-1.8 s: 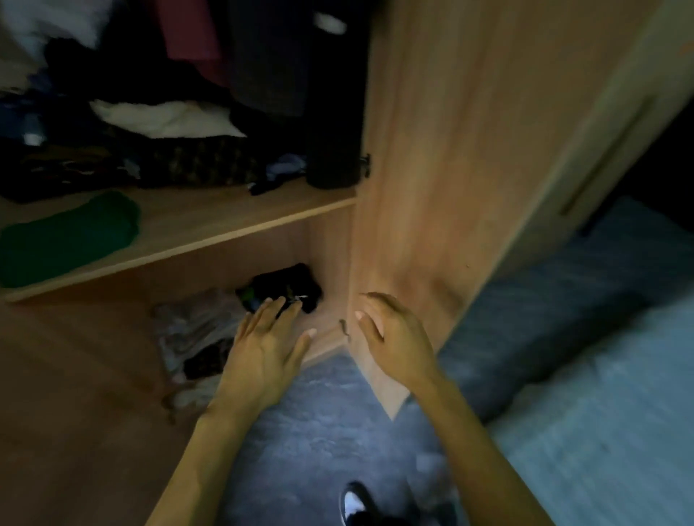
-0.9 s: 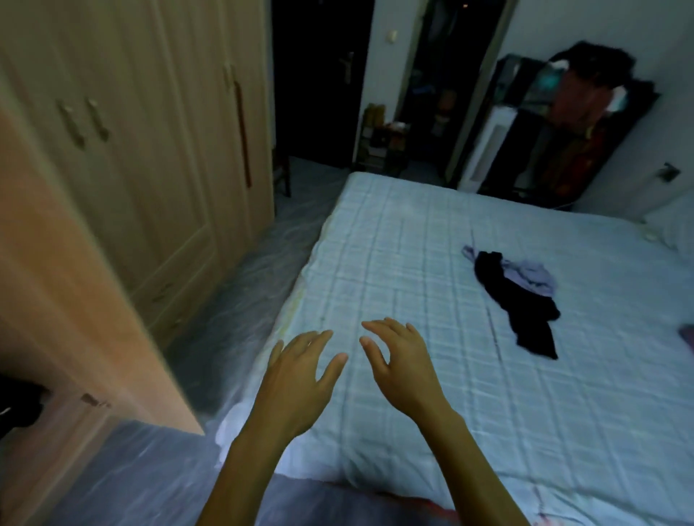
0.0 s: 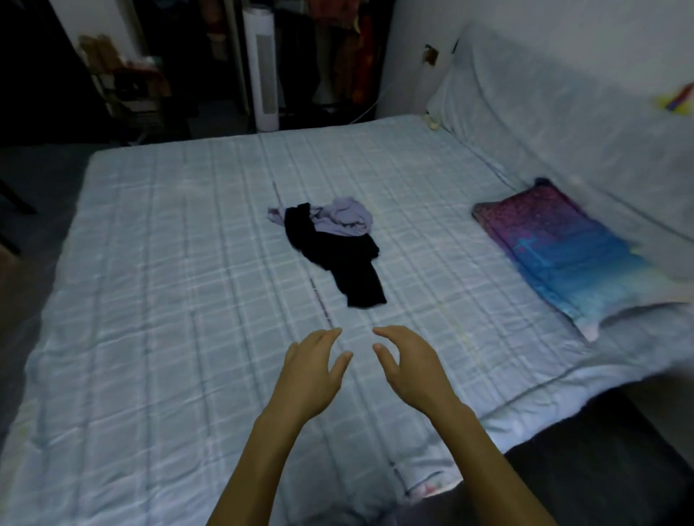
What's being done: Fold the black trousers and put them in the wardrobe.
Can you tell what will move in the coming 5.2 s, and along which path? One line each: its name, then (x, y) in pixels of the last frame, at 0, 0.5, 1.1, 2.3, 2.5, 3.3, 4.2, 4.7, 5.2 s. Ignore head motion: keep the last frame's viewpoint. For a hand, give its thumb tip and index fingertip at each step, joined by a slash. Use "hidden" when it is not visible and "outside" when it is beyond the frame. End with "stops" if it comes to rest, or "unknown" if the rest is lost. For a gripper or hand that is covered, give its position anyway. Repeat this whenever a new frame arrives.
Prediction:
black trousers: (340, 254) (340, 254) (340, 254) (381, 246) (360, 222) (316, 206) (320, 216) (301, 208) (308, 228)
left hand: (348, 349)/(339, 325) (376, 283)/(364, 271) (367, 265)/(361, 258) (362, 209)/(365, 207) (350, 168)/(358, 161) (307, 67)/(308, 82) (335, 85)/(331, 78) (278, 45)/(274, 40) (241, 91)/(242, 68)
right hand: (375, 343)/(372, 327) (390, 281)/(386, 276) (360, 245)/(368, 235) (384, 185)/(393, 205) (400, 163)/(398, 177) (358, 167)/(365, 182) (329, 117)/(321, 93) (341, 188)/(344, 187) (373, 163)/(380, 122)

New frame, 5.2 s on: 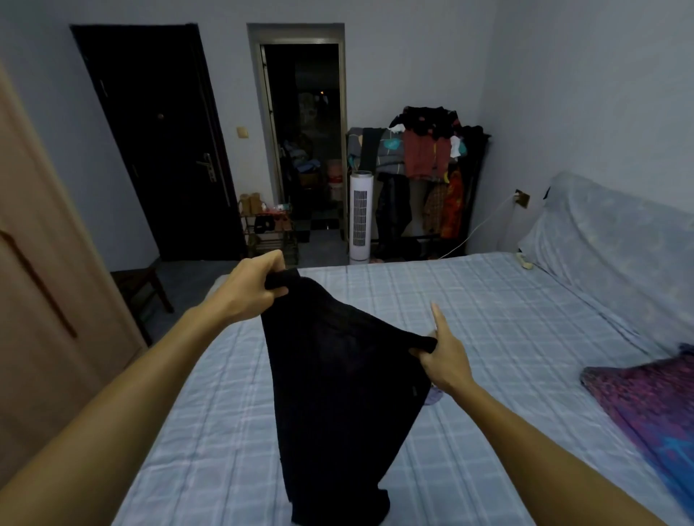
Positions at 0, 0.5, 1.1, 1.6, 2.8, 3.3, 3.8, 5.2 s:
black trousers: (338, 407) (348, 412) (340, 257) (329, 244) outside outside outside outside
left hand: (283, 290)/(280, 279) (275, 325)/(280, 320) (272, 180)/(276, 177) (250, 232)/(257, 223) outside outside outside (321, 517)/(312, 478)
right hand: (414, 347)/(424, 306) (430, 331)/(429, 330) (401, 174)/(397, 168) (415, 237)/(412, 230) outside outside outside (330, 481)/(346, 472)

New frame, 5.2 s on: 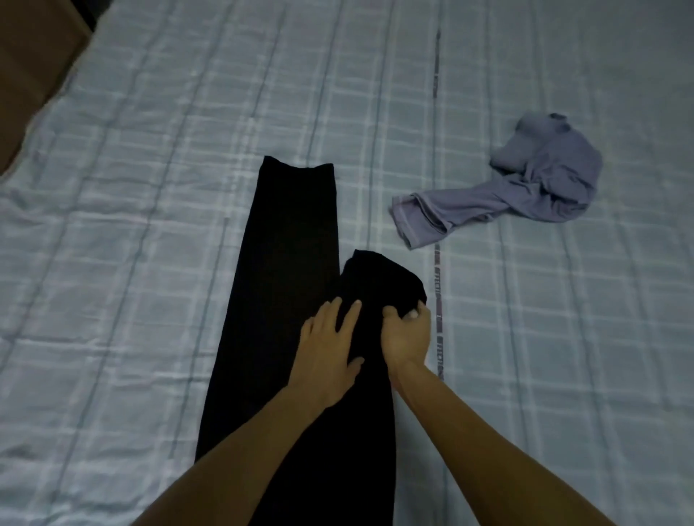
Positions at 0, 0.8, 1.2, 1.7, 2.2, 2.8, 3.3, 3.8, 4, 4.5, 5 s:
black trousers: (320, 407) (291, 324) (310, 377) (310, 377) (310, 377) (310, 377) (310, 377) (310, 377) (310, 377) (310, 377) (309, 396)
left hand: (363, 351)/(355, 296) (249, 127)/(240, 124) (286, 285)/(278, 281) (286, 368)/(274, 379) (228, 356)/(229, 364) (252, 443)/(253, 421) outside outside outside outside outside
right hand: (385, 307)/(409, 295) (302, 154)/(320, 137) (319, 244)/(329, 218) (309, 324)/(319, 294) (291, 326)/(309, 290) (283, 333)/(296, 295) (292, 522)/(300, 469) outside outside outside outside

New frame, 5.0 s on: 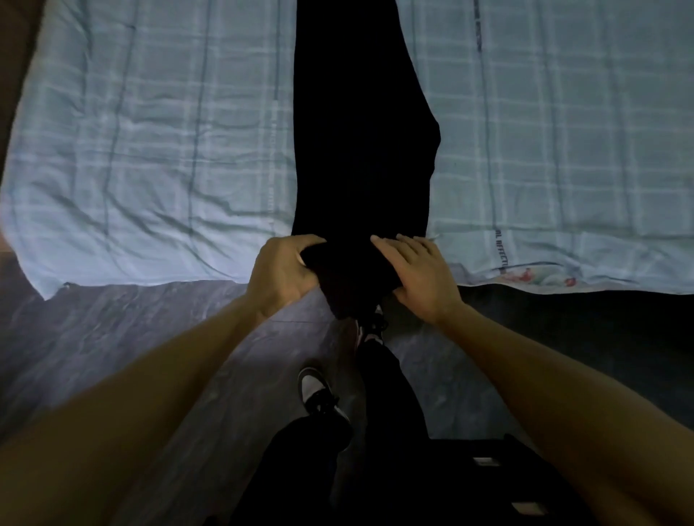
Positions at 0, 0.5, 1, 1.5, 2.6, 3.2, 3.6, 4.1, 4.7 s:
black trousers: (362, 130) (358, 121) (358, 106) (354, 85) (373, 50) (359, 52) (361, 74) (374, 37) (365, 69)
left hand: (324, 264)/(335, 240) (349, 292)/(341, 219) (325, 214)/(342, 195) (331, 124)/(317, 95) outside (340, 133)/(352, 72) (340, 140)/(358, 121) outside (365, 146)/(359, 79)
right hand: (394, 287)/(376, 236) (403, 240)/(412, 223) (382, 234)/(417, 160) (409, 125)/(427, 101) outside (386, 138)/(376, 84) (390, 146)/(372, 125) outside (361, 132)/(367, 66)

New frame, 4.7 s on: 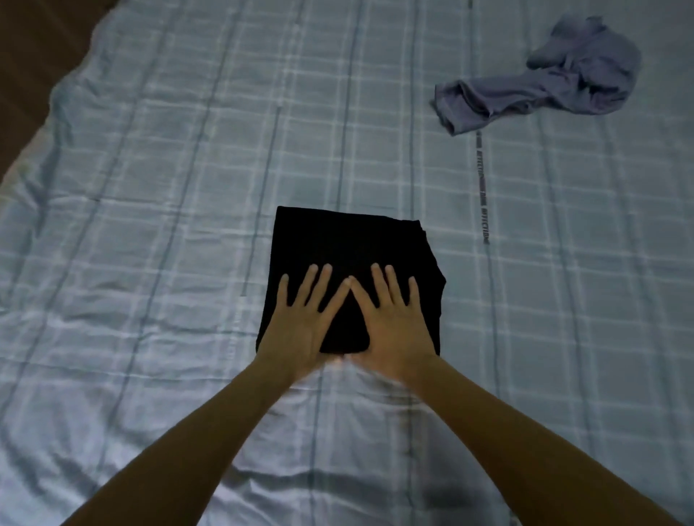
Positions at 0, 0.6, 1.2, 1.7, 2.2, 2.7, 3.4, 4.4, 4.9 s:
black trousers: (349, 273) (336, 290) hidden hidden hidden hidden hidden hidden hidden
left hand: (345, 355)/(342, 280) (293, 356)/(307, 293) unknown
right hand: (340, 345)/(353, 272) (371, 317)/(345, 264) unknown

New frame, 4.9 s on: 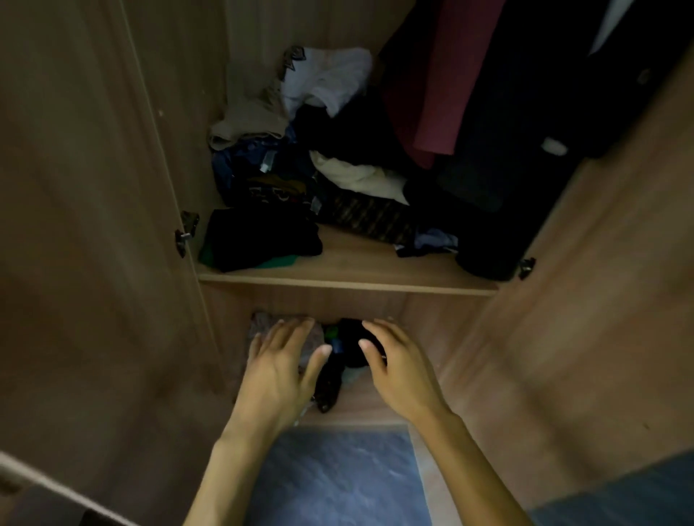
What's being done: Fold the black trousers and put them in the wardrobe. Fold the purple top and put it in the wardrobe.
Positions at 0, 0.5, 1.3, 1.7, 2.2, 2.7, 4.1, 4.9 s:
left hand: (328, 345)/(312, 321) outside/(506, 470) unknown
right hand: (363, 337)/(363, 323) (569, 512)/(546, 467) unknown

